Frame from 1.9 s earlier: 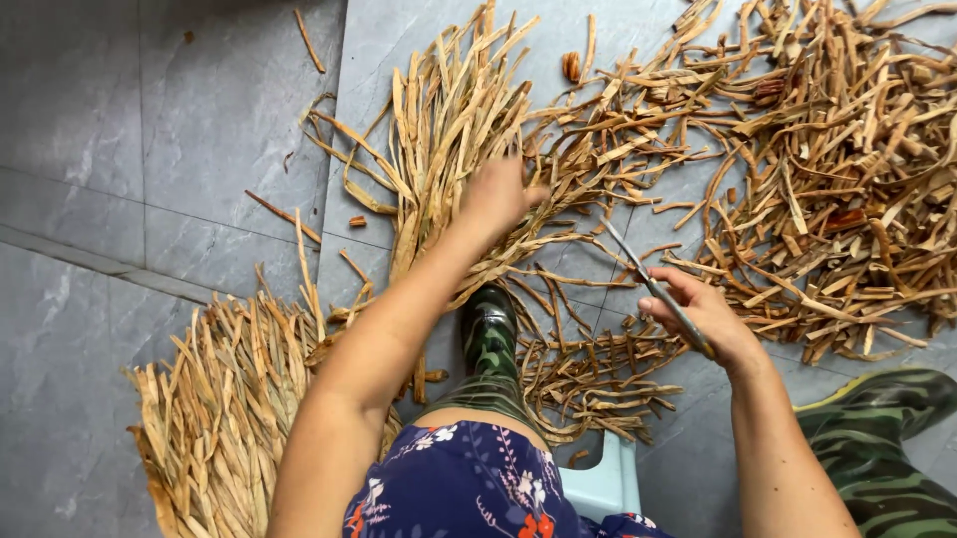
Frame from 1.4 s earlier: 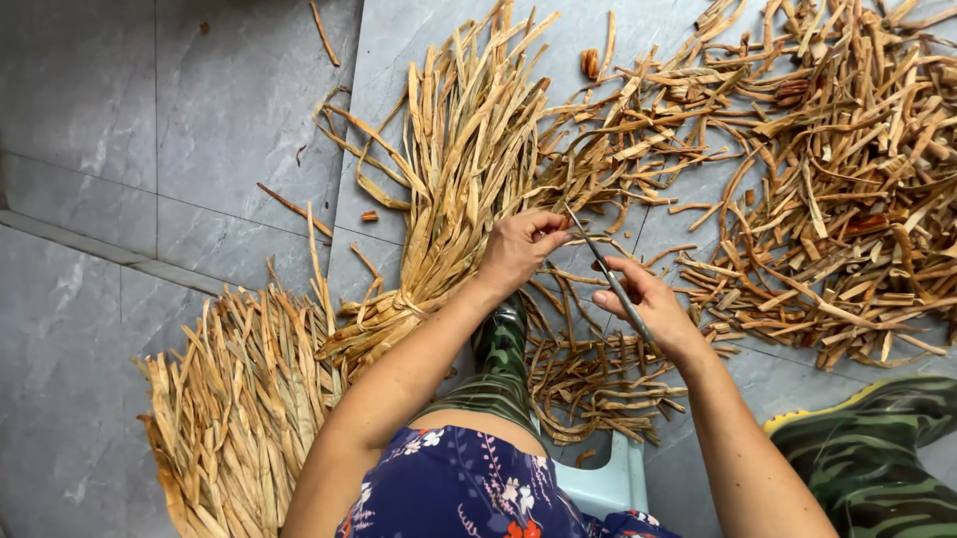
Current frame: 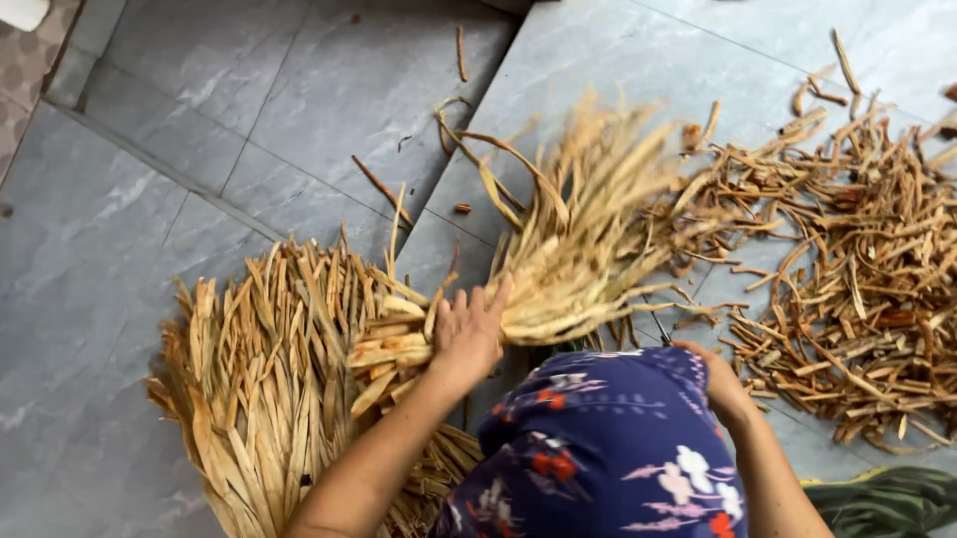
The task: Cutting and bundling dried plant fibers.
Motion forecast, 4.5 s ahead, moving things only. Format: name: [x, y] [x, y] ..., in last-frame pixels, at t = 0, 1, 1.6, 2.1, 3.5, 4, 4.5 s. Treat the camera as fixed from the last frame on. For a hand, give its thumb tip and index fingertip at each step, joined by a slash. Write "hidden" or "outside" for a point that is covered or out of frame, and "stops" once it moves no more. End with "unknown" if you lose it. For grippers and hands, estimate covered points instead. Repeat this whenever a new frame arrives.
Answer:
metal scissors: [664, 335] [692, 342] [739, 353] [761, 341] hidden hidden hidden
pale dried fiber bundle: [546, 276] [579, 271] [579, 271] [579, 271] [579, 271] [581, 258] [582, 243]
orange fiber strand: [531, 164] [522, 152] [522, 138] [746, 236] hidden hidden hidden
left hand: [499, 352]/[506, 276] [556, 196]/[537, 193] [565, 176]/[543, 164] [668, 271]/[707, 241] unknown
right hand: [675, 363]/[670, 347] [710, 381]/[707, 363] [718, 356]/[730, 338] [746, 343]/[755, 315] unknown

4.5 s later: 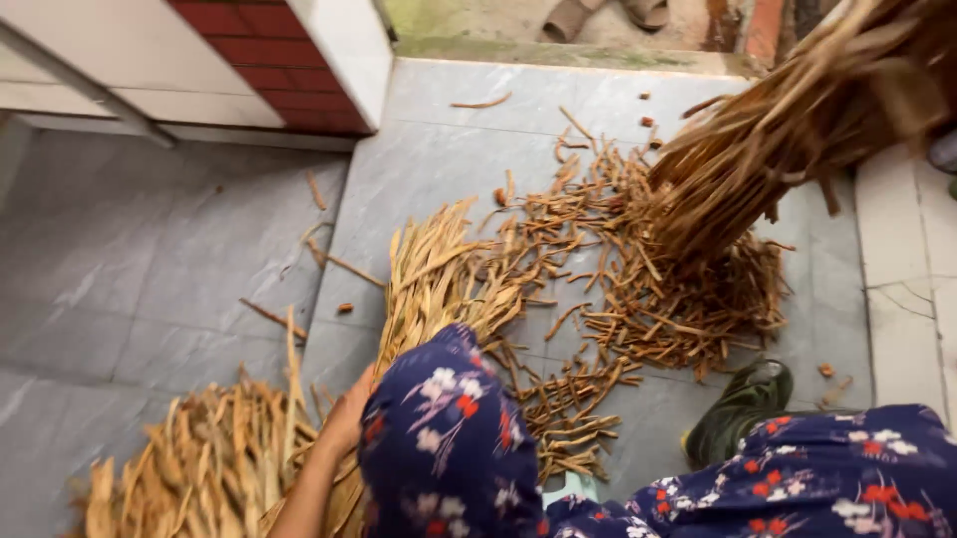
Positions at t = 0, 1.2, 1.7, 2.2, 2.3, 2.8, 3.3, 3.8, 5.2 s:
metal scissors: hidden [456, 280] [457, 297] [562, 339] [573, 351] [556, 359] [564, 410] stops
pale dried fiber bundle: [419, 306] outside outside outside stops
brown dried fiber bundle: [808, 120] [528, 276] [528, 276] [528, 276] [528, 276] [519, 264] [439, 234] [501, 243] [478, 206]
long fiber tie strand: hidden hidden hidden [444, 351] [444, 351] [436, 324] [463, 217] [555, 232] [570, 204]
left hand: [394, 391]/[388, 368] outside outside [381, 340]/[381, 322] [413, 330]/[406, 312] [429, 341]/[414, 294] [472, 219]/[481, 203] [547, 257]/[510, 214] [534, 186]/[531, 155]
right hand: [838, 49]/[871, 2] [462, 284]/[466, 250] [461, 318]/[459, 283] [548, 359]/[558, 335] [569, 374]/[579, 352] [581, 398]/[577, 360] [523, 292]/[552, 195] [525, 266]/[539, 197] [593, 228]/[605, 196]

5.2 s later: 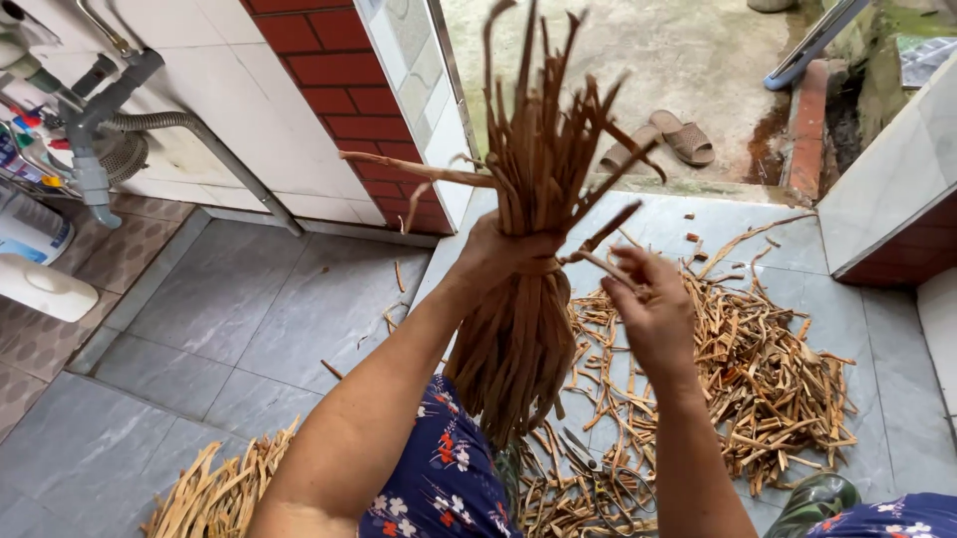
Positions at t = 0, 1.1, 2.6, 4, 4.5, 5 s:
brown dried fiber bundle: [523, 262] [535, 255] [529, 260] [506, 268] [486, 259] [399, 255]
long fiber tie strand: [586, 260] [575, 285] [573, 275] [534, 308] [586, 288] [751, 321]
left hand: [560, 242]/[561, 226] [563, 249]/[565, 237] [548, 241]/[551, 227] [533, 249]/[531, 232] [489, 229]/[495, 209] [382, 209]/[410, 204]
right hand: [605, 282]/[615, 261] [606, 291]/[601, 313] [628, 282]/[634, 240] [558, 326]/[559, 317] [664, 330]/[657, 316] [879, 340]/[868, 339]

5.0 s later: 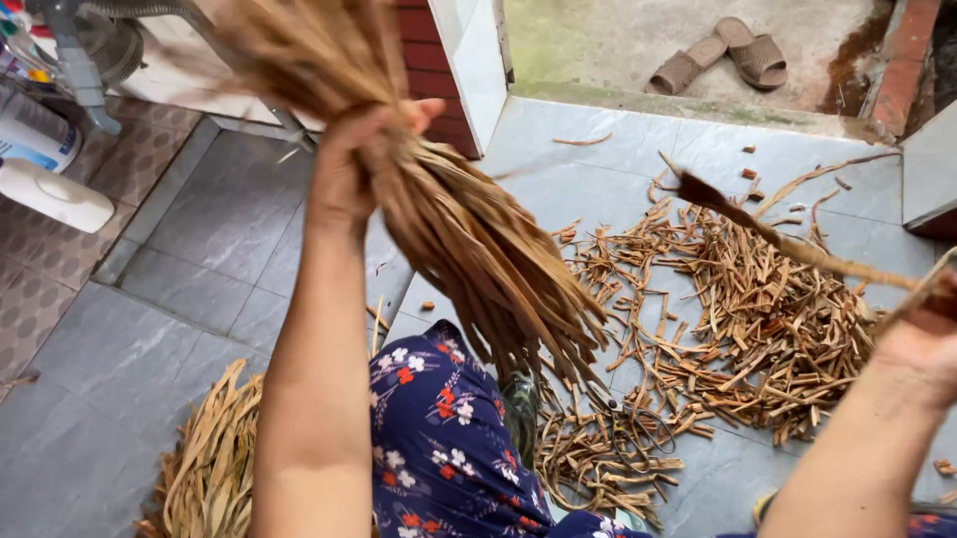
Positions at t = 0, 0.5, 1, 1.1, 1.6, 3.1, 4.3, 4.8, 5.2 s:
brown dried fiber bundle: [419, 187] [386, 162] [429, 126] [430, 159] [539, 350] [559, 364] [547, 357] [536, 345] [529, 341]
long fiber tie strand: [815, 257] [764, 366] [475, 312] [476, 297] [480, 234] stops
left hand: [397, 127]/[431, 118] [394, 109]/[381, 101] [356, 58]/[370, 57] [340, 91]/[357, 89] [397, 327]/[414, 329] [545, 314]/[550, 327] [505, 268]/[512, 263] [536, 282]/[511, 265] [549, 360]/[575, 327]
right hand: outside [744, 311]/[739, 269] [494, 315]/[481, 310] [494, 303]/[482, 302] [509, 322]/[499, 324] [585, 418]/[577, 421] [596, 414]/[593, 418] [606, 388]/[603, 401] [615, 367]/[606, 373]

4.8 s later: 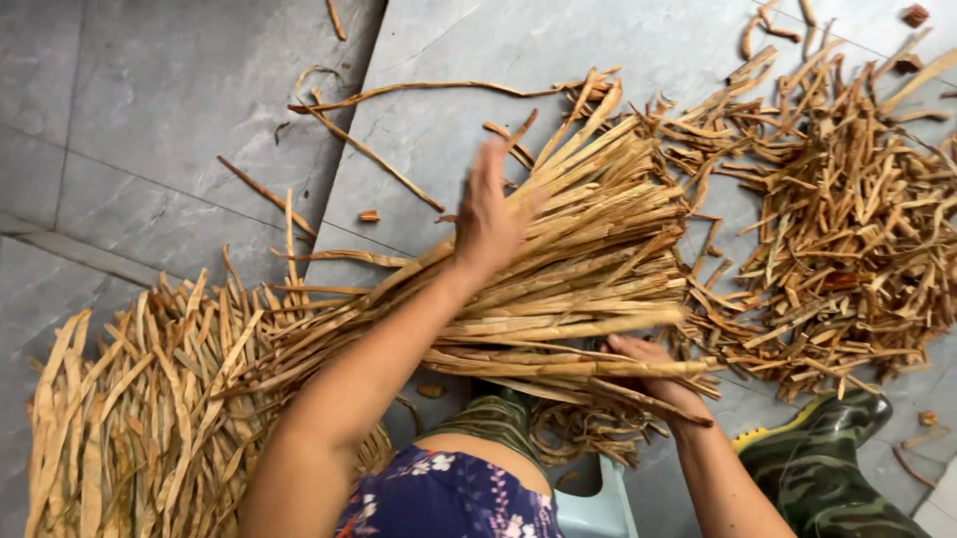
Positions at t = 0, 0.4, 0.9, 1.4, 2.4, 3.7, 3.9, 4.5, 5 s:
metal scissors: [628, 370] [628, 370] [628, 370] [628, 370] [628, 370] [628, 370] [628, 370] [696, 346] outside
brown dried fiber bundle: [531, 276] [521, 259] [538, 260] stops
long fiber tie strand: [426, 85] [426, 85] [426, 85] [426, 85] [399, 78] [459, 357] [449, 353] outside outside
thin loose fiber strand: [381, 161] [381, 161] [381, 161] [381, 161] [402, 127] hidden hidden hidden outside
left hand: [549, 200]/[505, 144] [549, 315]/[599, 290] [573, 336]/[581, 310] [528, 369]/[532, 365] [455, 90]/[447, 68] [549, 332]/[534, 325] [557, 336]/[541, 321] [664, 482]/[618, 423] [802, 520]/[804, 494]
right hand: [614, 337]/[606, 348] [634, 317]/[619, 317] [597, 352]/[603, 343] [616, 345]/[615, 348] [592, 403]/[589, 390] [647, 408]/[670, 383] [641, 404]/[666, 371] [677, 373]/[707, 325] [945, 501]/[955, 428]

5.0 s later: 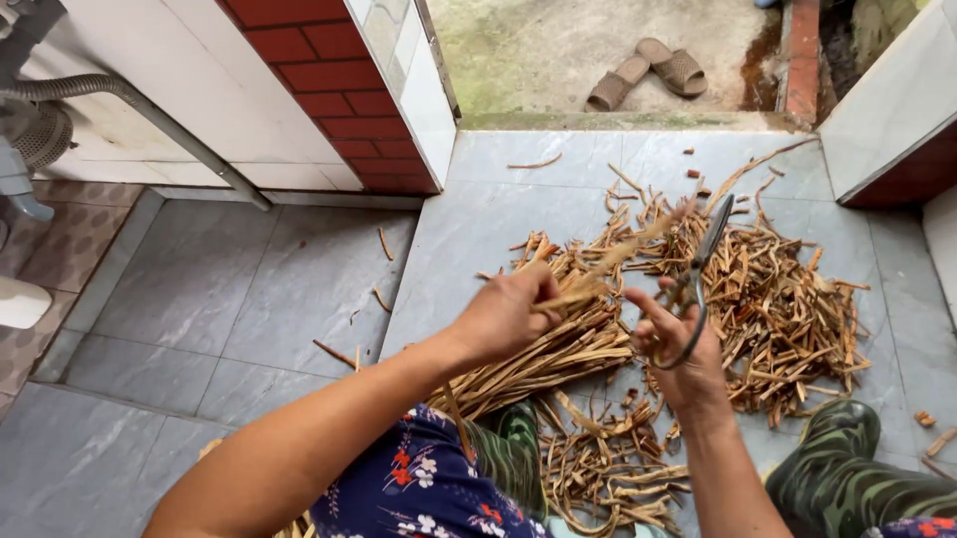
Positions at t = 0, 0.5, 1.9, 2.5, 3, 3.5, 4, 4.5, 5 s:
metal scissors: [692, 281] [613, 282] [629, 332] [678, 313] [681, 327] [650, 355] [608, 415] [618, 401] [621, 389]
brown dried fiber bundle: [531, 351] [531, 351] [531, 351] [531, 351] [531, 351] [502, 330] [513, 335] [502, 329] [502, 329]
long fiber tie strand: [591, 276] [583, 259] [590, 258] [618, 264] [400, 230] hidden hidden hidden hidden
thin loose fiber strand: [456, 411] [516, 250] [549, 285] [546, 306] [375, 219] hidden hidden hidden hidden
left hand: [550, 307]/[543, 294] [536, 242]/[549, 247] [574, 256]/[574, 259] [597, 263]/[598, 267] [375, 250]/[389, 241] [557, 312]/[543, 274] [534, 323]/[540, 302] [560, 357]/[555, 348] [549, 342]/[556, 350]
right hand: [653, 304]/[658, 282] [569, 319]/[584, 284] [612, 336]/[610, 310] [667, 315]/[651, 312] [674, 325]/[665, 328] [638, 361]/[638, 359] [595, 416]/[610, 407] [606, 404]/[613, 404] [612, 393]/[616, 388]

